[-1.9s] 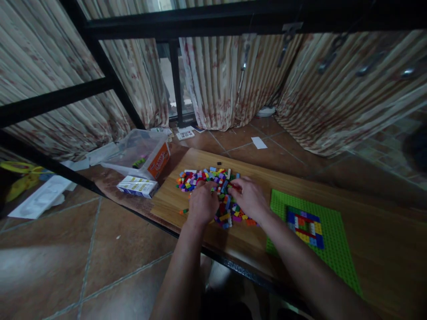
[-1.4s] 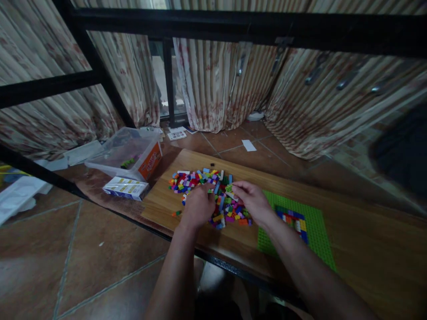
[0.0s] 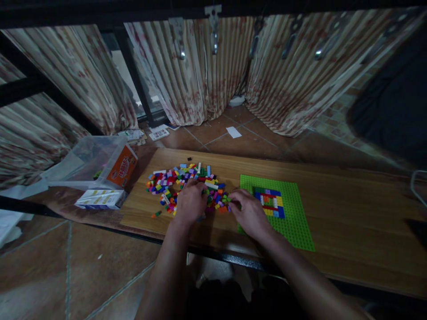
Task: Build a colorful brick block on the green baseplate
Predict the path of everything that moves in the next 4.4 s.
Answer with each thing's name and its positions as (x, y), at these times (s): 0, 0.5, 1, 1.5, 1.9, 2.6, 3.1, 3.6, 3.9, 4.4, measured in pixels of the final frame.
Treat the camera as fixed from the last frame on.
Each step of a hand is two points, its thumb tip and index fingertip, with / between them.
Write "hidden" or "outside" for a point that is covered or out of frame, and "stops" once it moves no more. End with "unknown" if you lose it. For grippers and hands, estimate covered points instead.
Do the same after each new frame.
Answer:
small purple brick: hidden hidden (229, 207) (230, 206) (228, 211) (248, 208) (271, 197) (268, 202) stops
left hand: (203, 195)/(206, 191) (203, 190)/(204, 188) (206, 196)/(212, 191) (213, 202)/(216, 206) (215, 204)/(221, 207) (236, 206)/(242, 207) (255, 211)/(261, 206) stops
right hand: (233, 203)/(228, 202) (234, 199)/(228, 198) (230, 211)/(226, 208) (232, 209)/(228, 208) (230, 214)/(225, 214) (252, 212)/(248, 211) (272, 200)/(268, 198) (270, 204)/(266, 201) (266, 204)/(261, 200) (268, 201)/(261, 200)

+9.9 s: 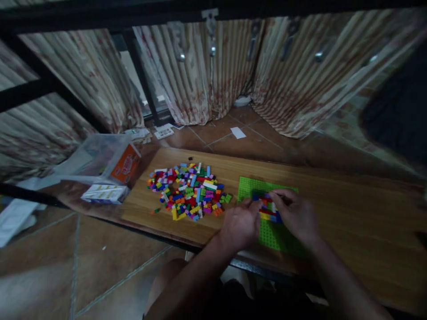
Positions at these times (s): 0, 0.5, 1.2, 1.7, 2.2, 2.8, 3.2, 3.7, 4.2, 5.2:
small lilac brick: hidden hidden hidden (219, 206) (239, 205) (266, 204) (263, 205) (265, 204) (268, 204) hidden
left hand: (258, 214)/(262, 206) (273, 224)/(272, 222) (279, 230)/(274, 229) (278, 230)/(273, 229) (258, 213)/(264, 213) (250, 211)/(252, 210) (253, 212)/(255, 212) (254, 214)/(258, 209) (255, 216)/(261, 204) (255, 216)/(259, 205)

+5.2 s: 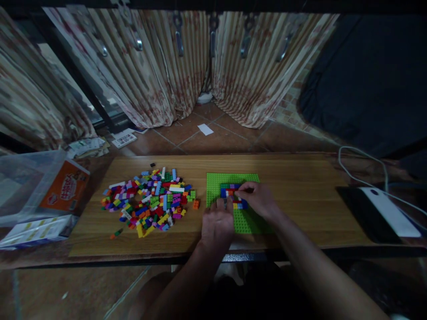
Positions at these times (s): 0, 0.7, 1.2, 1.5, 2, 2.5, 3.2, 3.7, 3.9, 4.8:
left hand: (226, 210)/(228, 199) (231, 212)/(231, 201) (224, 208)/(225, 209) unknown
right hand: (236, 192)/(238, 193) (229, 185)/(232, 188) (220, 192)/(221, 193) unknown

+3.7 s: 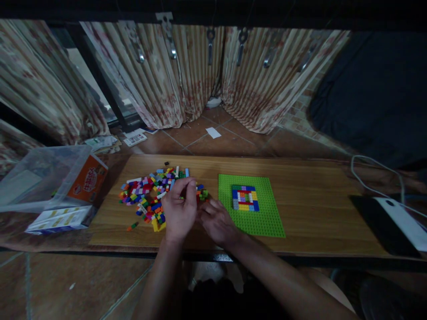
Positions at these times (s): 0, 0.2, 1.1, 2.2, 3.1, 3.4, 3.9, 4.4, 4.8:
tiny pinkish brick: hidden hidden hidden (186, 206) (260, 189) (250, 196) (246, 199) stops
left hand: (194, 184)/(197, 182) (172, 178)/(175, 178) (126, 180)/(133, 181) (117, 183)/(124, 184) (210, 188)/(213, 186) (235, 202)/(239, 201) stops
right hand: (195, 218)/(195, 219) (194, 220)/(195, 220) (186, 209)/(183, 203) (186, 204)/(184, 203) (261, 190)/(257, 186) (254, 197)/(248, 196) (248, 200)/(244, 199) stops

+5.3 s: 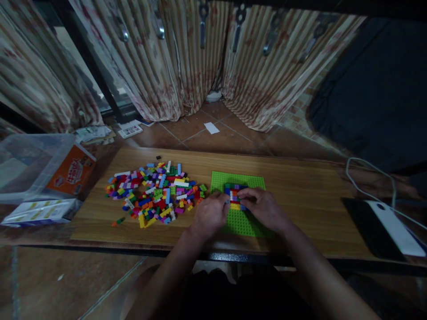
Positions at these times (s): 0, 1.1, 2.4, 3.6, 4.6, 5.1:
long white brick: (181, 184) (181, 184) (181, 184) hidden (216, 189) (209, 204)
yellow brick: (179, 180) (179, 180) (179, 180) hidden (208, 192) (179, 179)
left hand: (227, 204)/(230, 203) (227, 204)/(230, 203) (226, 210)/(229, 204) (176, 190)/(183, 180) (212, 196)/(215, 191) (180, 180)/(186, 178)
right hand: (242, 200)/(236, 197) (242, 200)/(235, 195) (250, 181)/(252, 182) (216, 194)/(214, 194) (214, 192)/(211, 189) (209, 196)/(208, 195)

